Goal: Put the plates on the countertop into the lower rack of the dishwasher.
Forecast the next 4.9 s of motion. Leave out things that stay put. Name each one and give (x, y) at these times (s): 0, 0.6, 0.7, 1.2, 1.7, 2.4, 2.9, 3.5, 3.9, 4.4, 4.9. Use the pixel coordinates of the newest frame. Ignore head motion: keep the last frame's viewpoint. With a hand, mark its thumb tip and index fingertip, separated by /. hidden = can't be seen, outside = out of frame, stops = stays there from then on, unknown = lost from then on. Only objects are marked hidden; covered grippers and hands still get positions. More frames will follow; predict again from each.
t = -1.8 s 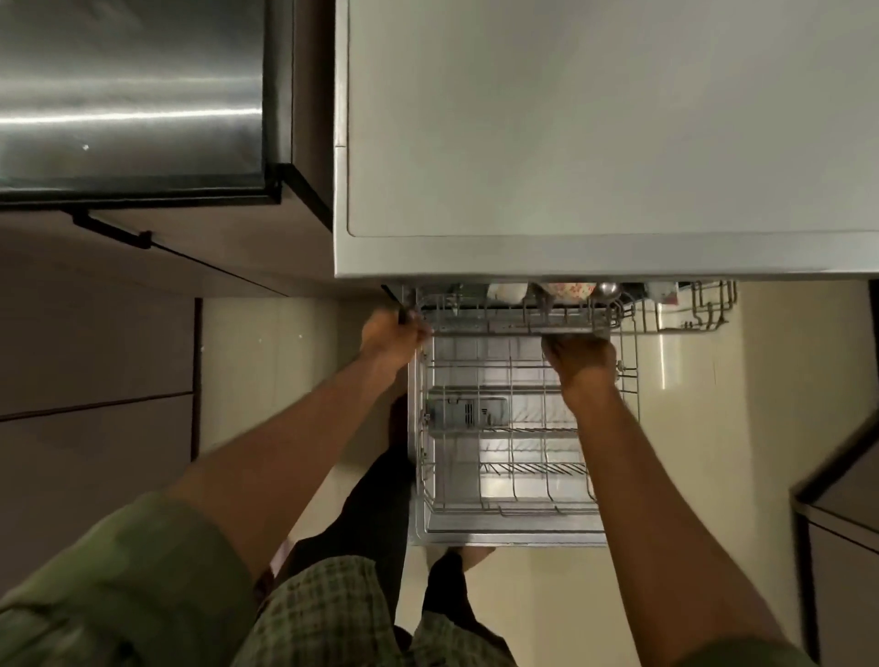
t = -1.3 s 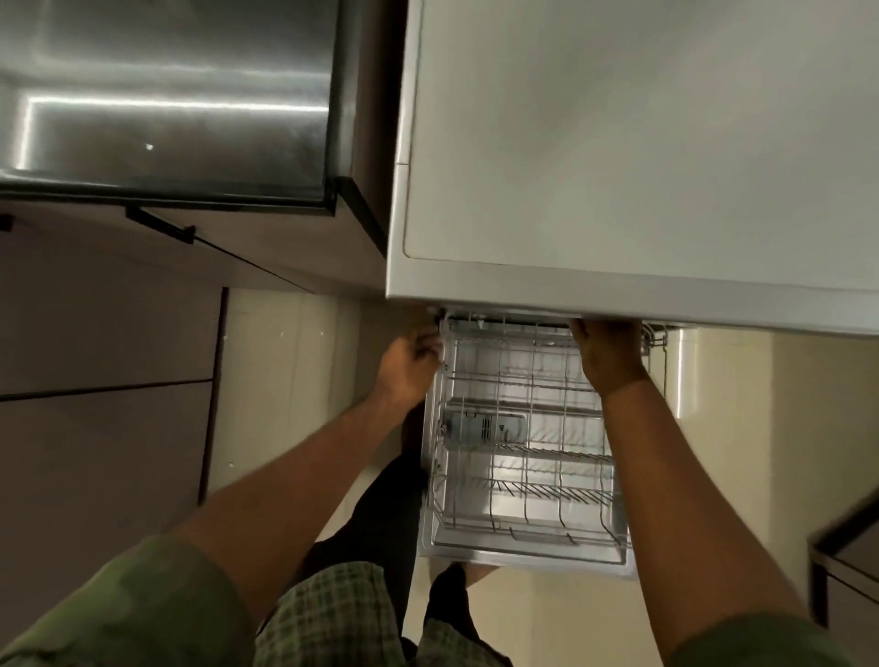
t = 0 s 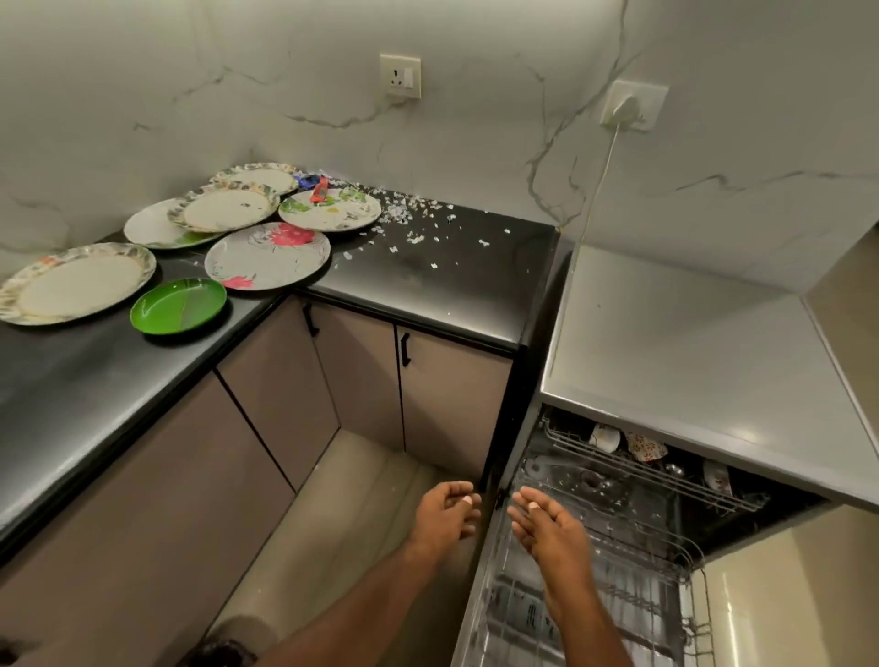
small green plate: (179, 307) (179, 307) (179, 307) (179, 307) (179, 307) (179, 307) (179, 307) (173, 313) (191, 239) (346, 231) (424, 282)
left hand: (468, 503)/(470, 493) (343, 391)/(349, 384) (337, 383)/(343, 376) (339, 328)/(345, 322) (364, 272)/(367, 267) (347, 251)/(350, 247) (220, 254)/(220, 247) (150, 285)/(147, 288) (151, 212)/(153, 226) (331, 213)/(336, 221) (426, 256)/(431, 262)
right hand: (530, 507)/(521, 495) (382, 384)/(371, 374) (374, 371)/(363, 362) (372, 319)/(362, 311) (408, 264)/(399, 259) (377, 251)/(368, 247) (310, 249)/(301, 247) (314, 243)/(306, 241) (326, 235)/(316, 233) (377, 226)/(379, 227) (460, 297)/(459, 297)

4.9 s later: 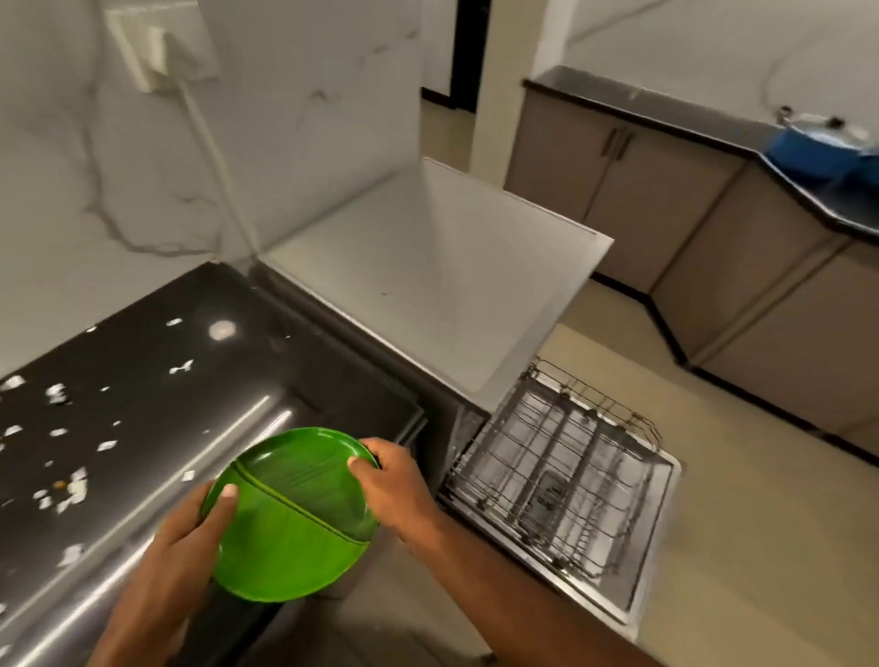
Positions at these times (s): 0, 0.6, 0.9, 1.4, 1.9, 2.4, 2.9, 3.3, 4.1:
small green plate: (293, 514) (516, 485) (556, 465) (553, 471) (513, 466) (504, 456) (511, 451) (512, 451) (577, 402)
left hand: (237, 491)/(257, 486) (475, 468)/(491, 475) (535, 462)/(533, 460) (530, 466)/(522, 456) (492, 458)/(487, 445) (487, 435)/(483, 433) (492, 420)/(485, 437) (507, 421)/(486, 435) (598, 413)/(611, 421)
right hand: (355, 460)/(344, 460) (548, 459)/(541, 468) (597, 480)/(586, 468) (574, 494)/(574, 482) (531, 480)/(533, 473) (527, 472)/(525, 473) (538, 458)/(526, 463) (554, 456)/(546, 457) (619, 413)/(606, 414)

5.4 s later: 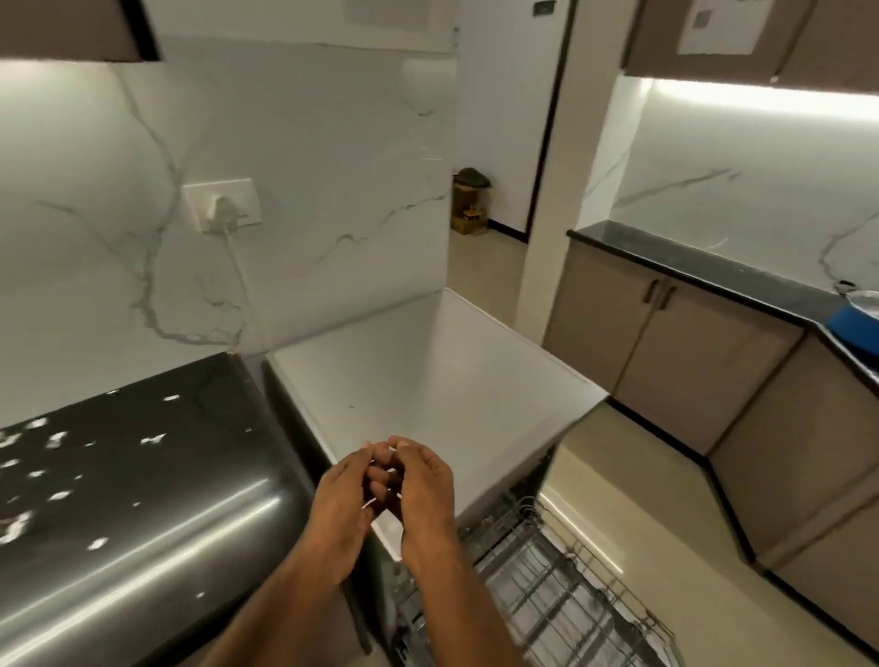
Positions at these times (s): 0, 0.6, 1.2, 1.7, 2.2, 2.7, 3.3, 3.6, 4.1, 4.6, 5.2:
white plate with pink flowers: hidden outside outside outside outside outside outside outside outside outside (176, 451)
left hand: (370, 450)/(396, 460) outside/(34, 566) outside outside outside unknown
right hand: (398, 451)/(384, 446) (35, 550)/(18, 559) outside outside outside outside outside outside outside (89, 482)/(69, 508) (313, 436)/(297, 443)

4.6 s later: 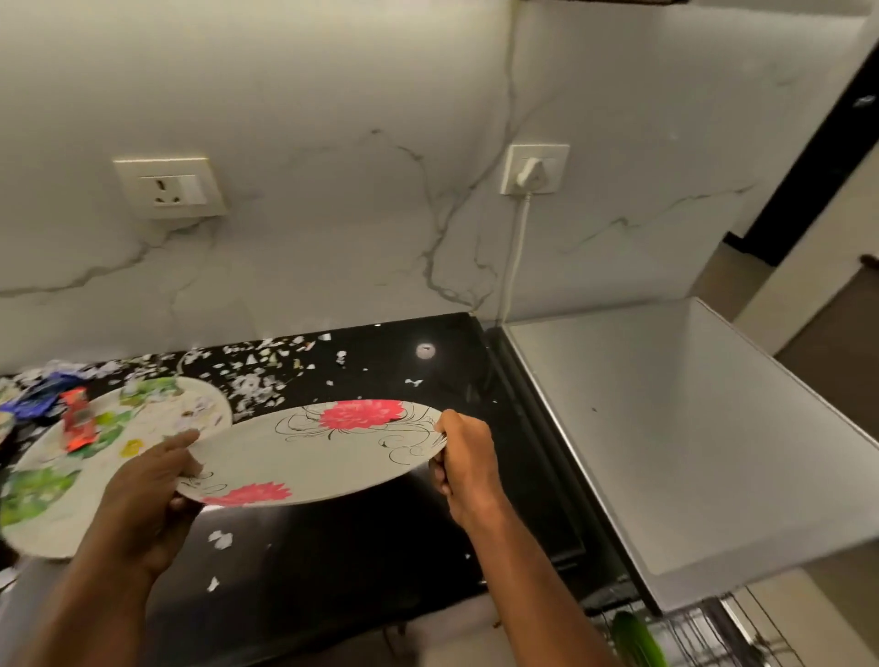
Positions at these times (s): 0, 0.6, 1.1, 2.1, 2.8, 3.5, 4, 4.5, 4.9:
white plate with pink flowers: (313, 452) (533, 438) (650, 531) outside outside outside outside outside outside
left hand: (196, 470)/(209, 431) (433, 419)/(437, 415) (546, 461)/(555, 466) outside outside outside outside outside outside
right hand: (442, 431)/(420, 448) (658, 464)/(646, 469) (801, 638)/(787, 642) outside outside outside outside outside outside

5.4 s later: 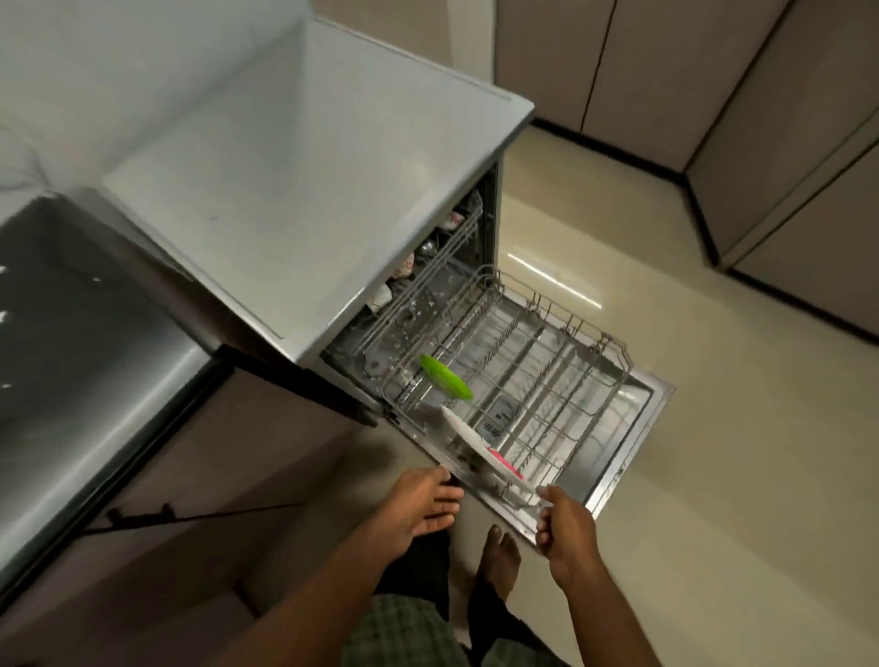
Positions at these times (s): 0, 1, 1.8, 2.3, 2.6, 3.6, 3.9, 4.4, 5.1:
left hand: (445, 471)/(453, 482) (30, 531)/(83, 512) outside outside outside outside outside outside outside
right hand: (546, 498)/(534, 499) (104, 502)/(100, 524) outside outside outside outside outside (89, 412)/(82, 406) outside

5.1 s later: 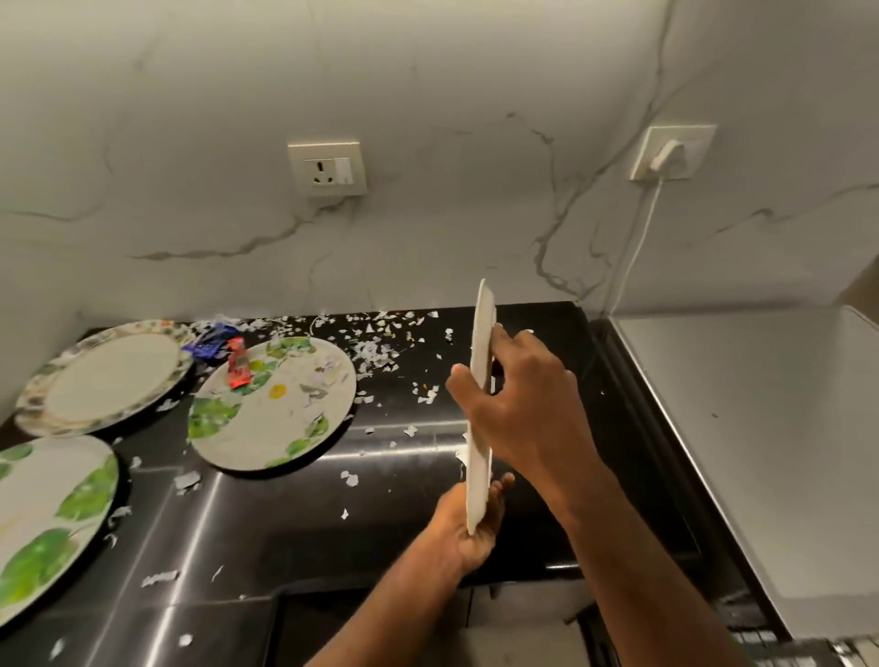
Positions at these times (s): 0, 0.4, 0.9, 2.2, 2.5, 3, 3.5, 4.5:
plate with multicoloured patterned rim: (481, 406) (549, 402) (681, 458) outside outside outside outside outside
left hand: (485, 476)/(502, 479) (471, 436)/(501, 433) (559, 435)/(558, 427) outside outside outside outside outside
right hand: (457, 360)/(479, 339) (608, 369)/(605, 388) (795, 502)/(784, 508) outside outside outside outside outside

